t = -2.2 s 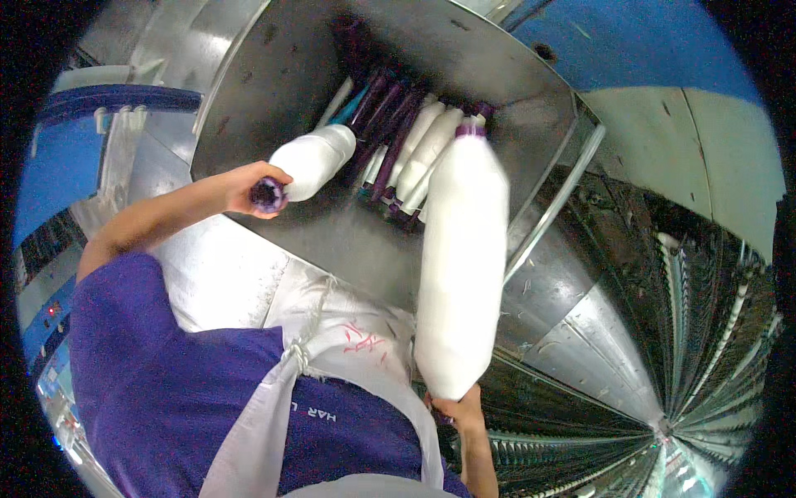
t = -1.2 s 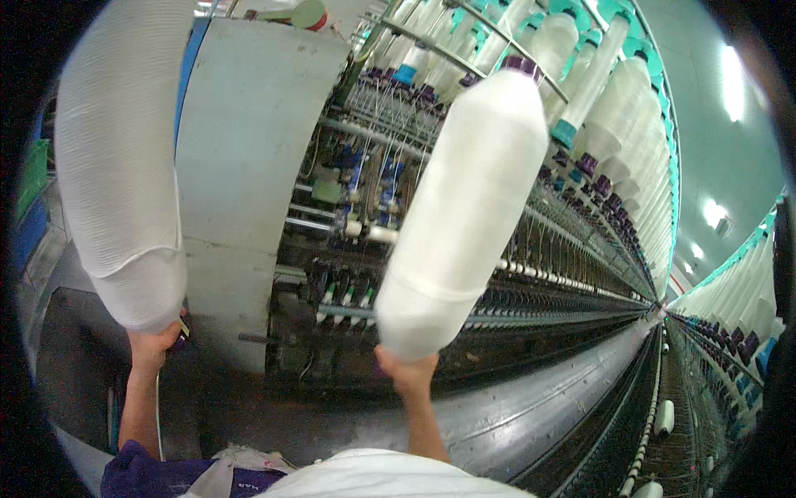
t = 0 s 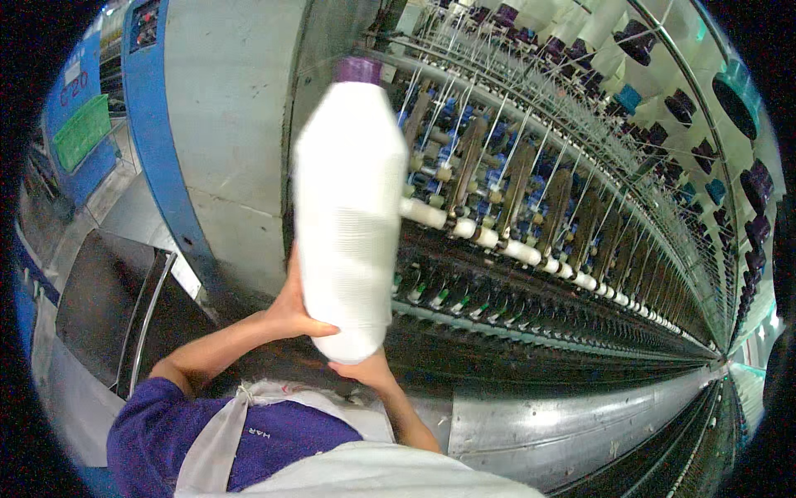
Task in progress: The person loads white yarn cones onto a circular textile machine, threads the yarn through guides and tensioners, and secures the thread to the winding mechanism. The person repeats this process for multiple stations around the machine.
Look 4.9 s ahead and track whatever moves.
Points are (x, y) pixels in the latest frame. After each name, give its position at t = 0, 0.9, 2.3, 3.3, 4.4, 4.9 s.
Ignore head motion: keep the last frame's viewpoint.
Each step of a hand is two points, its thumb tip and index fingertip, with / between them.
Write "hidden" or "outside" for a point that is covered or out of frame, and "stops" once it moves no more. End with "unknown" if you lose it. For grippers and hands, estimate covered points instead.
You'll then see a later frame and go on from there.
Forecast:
white yarn bobbin with purple core: hidden hidden (535, 19) (523, 7) hidden hidden
large white yarn bobbin with purple core: (350, 214) outside hidden hidden hidden hidden
left hand: (335, 328)/(310, 235) (402, 43)/(400, 17) outside (464, 47)/(463, 44) unknown
right hand: (329, 362)/(341, 325) outside (560, 7)/outside outside unknown

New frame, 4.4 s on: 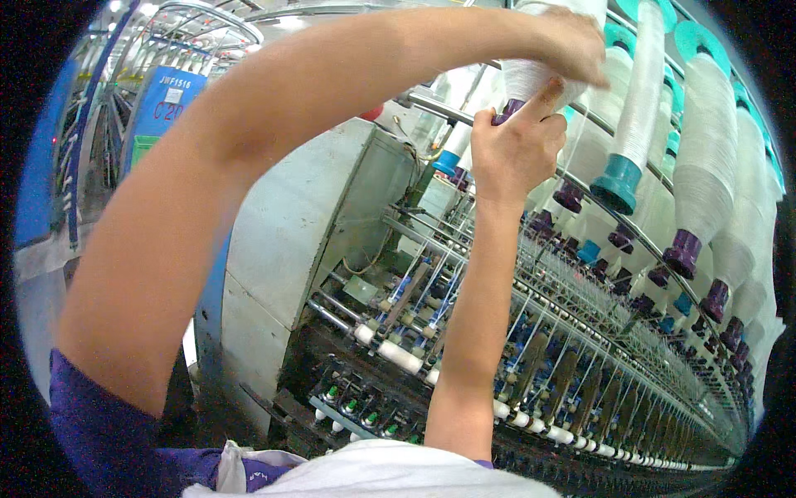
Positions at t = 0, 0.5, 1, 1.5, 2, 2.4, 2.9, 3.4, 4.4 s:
white yarn strand: hidden hidden hidden (464, 271) (460, 305) (473, 303) (483, 330) (455, 327) (456, 289)
left hand: (596, 71)/(585, 56) (523, 25)/(539, 34) (557, 91)/(556, 79) (454, 289)/(467, 259) (455, 307)/(457, 307) (491, 254)/(495, 250) (485, 259)/(490, 255) (462, 268)/(464, 261) (452, 287)/(442, 302)
right hand: (491, 109)/(563, 87) (564, 126)/(506, 105) (521, 121)/(553, 113) (483, 266)/(475, 258) (464, 307)/(453, 304) (461, 347)/(458, 341) (478, 359)/(477, 351) (454, 339)/(453, 334) (456, 295)/(455, 293)

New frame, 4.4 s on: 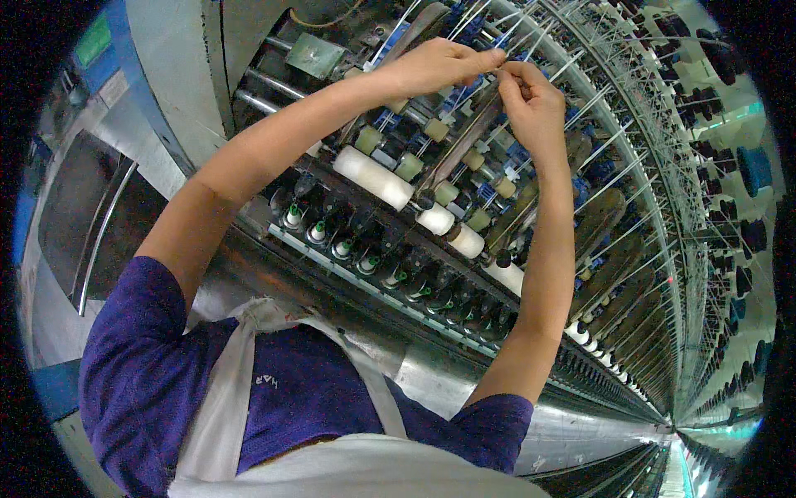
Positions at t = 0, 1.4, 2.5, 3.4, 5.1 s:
white yarn strand: (504, 65) (441, 62) (439, 41) (436, 111) (107, 161)
left hand: (495, 61)/(470, 82) (440, 31)/(444, 35) (417, 22)/(430, 33) (386, 113)/(389, 103) (89, 177)/(97, 169)
right hand: (501, 76)/(500, 70) (457, 103)/(456, 99) (455, 58)/(454, 56) (472, 84)/(474, 79) (400, 285)/(389, 247)

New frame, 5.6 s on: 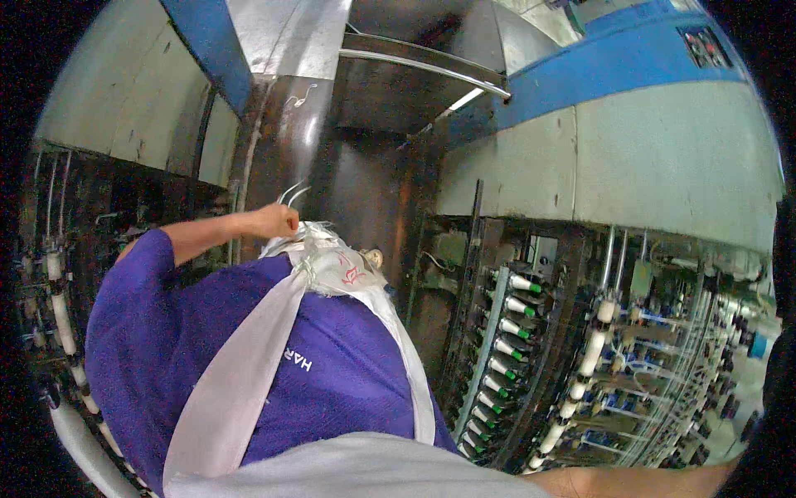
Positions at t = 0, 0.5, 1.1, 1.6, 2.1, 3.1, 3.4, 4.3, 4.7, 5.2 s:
white yarn bobbin with purple core: hidden hidden (412, 36) (387, 113) (391, 84) (532, 25) (588, 138) (663, 272) stops
white yarn bobbin with purple core: hidden hidden (399, 89) (399, 89) (399, 89) (399, 89) (399, 89) (399, 89) (399, 89) (408, 105)
left hand: (293, 233)/(294, 230) (331, 209)/(329, 216) (395, 10)/(393, 9) (344, 106)/(346, 101) (349, 84)/(357, 81) (471, 58)/(485, 59) (518, 168)/(533, 156) (533, 87)/(537, 87) (393, 51)/(388, 51) (365, 101)/(366, 99)

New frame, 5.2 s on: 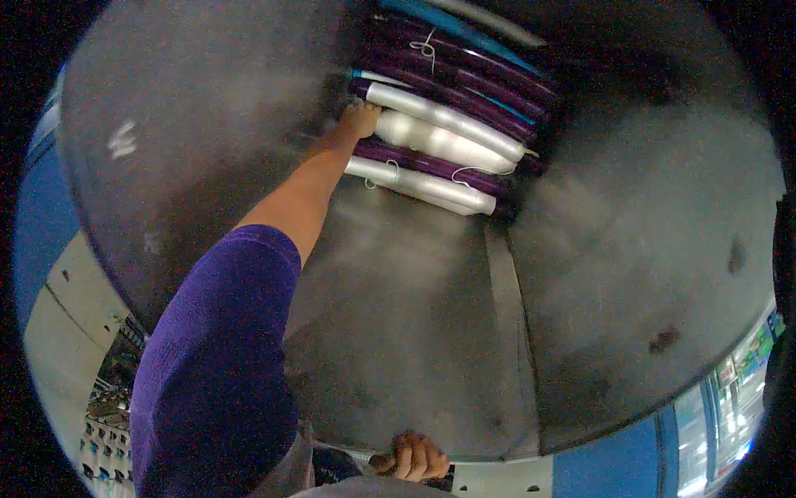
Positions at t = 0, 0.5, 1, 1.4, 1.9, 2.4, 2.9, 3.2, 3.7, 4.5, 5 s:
white yarn bobbin with purple core: (442, 141) (440, 147) (498, 195) (504, 202) (483, 165) (526, 334) (385, 435) (385, 428) (354, 441) (347, 462) (374, 481)
white yarn bobbin with purple core: hidden hidden hidden (423, 166) (414, 154) (376, 102) outside outside outside outside (388, 489)
left hand: (369, 125)/(376, 113) (372, 165)/(382, 144) (467, 254)/(465, 250) (364, 149)/(370, 139) (358, 156)/(378, 128) (317, 160)/(305, 151) (265, 444)/(300, 423) outside outside (368, 480)/(374, 482) (379, 477)/(383, 480)
right hand: (378, 455)/(399, 444) (388, 443)/(399, 435) (476, 236)/(487, 242) (481, 250)/(490, 246) (462, 198)/(463, 201) (410, 458)/(420, 421) (309, 436)/(328, 422) (317, 424)/(331, 411) (317, 431)/(322, 423) (325, 442)/(329, 441) (350, 464)/(354, 467)

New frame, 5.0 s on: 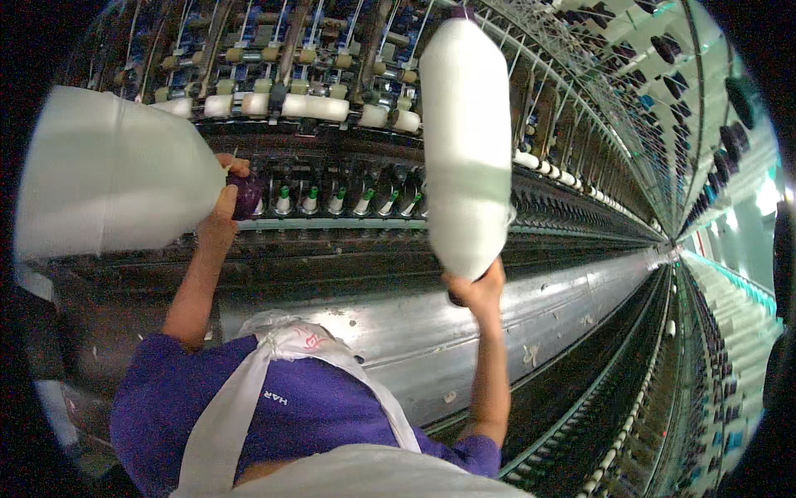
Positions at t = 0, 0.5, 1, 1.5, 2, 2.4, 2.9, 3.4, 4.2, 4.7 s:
white yarn bobbin with purple core: (465, 147) (487, 102) (503, 119) (471, 103) (498, 136) hidden hidden hidden (316, 354) (316, 354)
white yarn bobbin with purple core: (118, 174) (187, 235) (270, 156) (224, 39) (173, 99) stops
left hand: (235, 187)/(235, 166) (319, 214)/(316, 192) (355, 180)/(348, 172) (296, 28)/(304, 29) (297, 42)/(287, 39) (223, 345)/(209, 342) outside unknown
right hand: (447, 270)/(471, 244) (521, 138)/(511, 110) (527, 123)/(526, 88) (491, 65)/(488, 79) (484, 67)/(473, 78) (304, 160)/(300, 142) (134, 366)/(123, 366) (106, 437)/(109, 450) (145, 472)/(152, 484) (144, 461)/(150, 474)

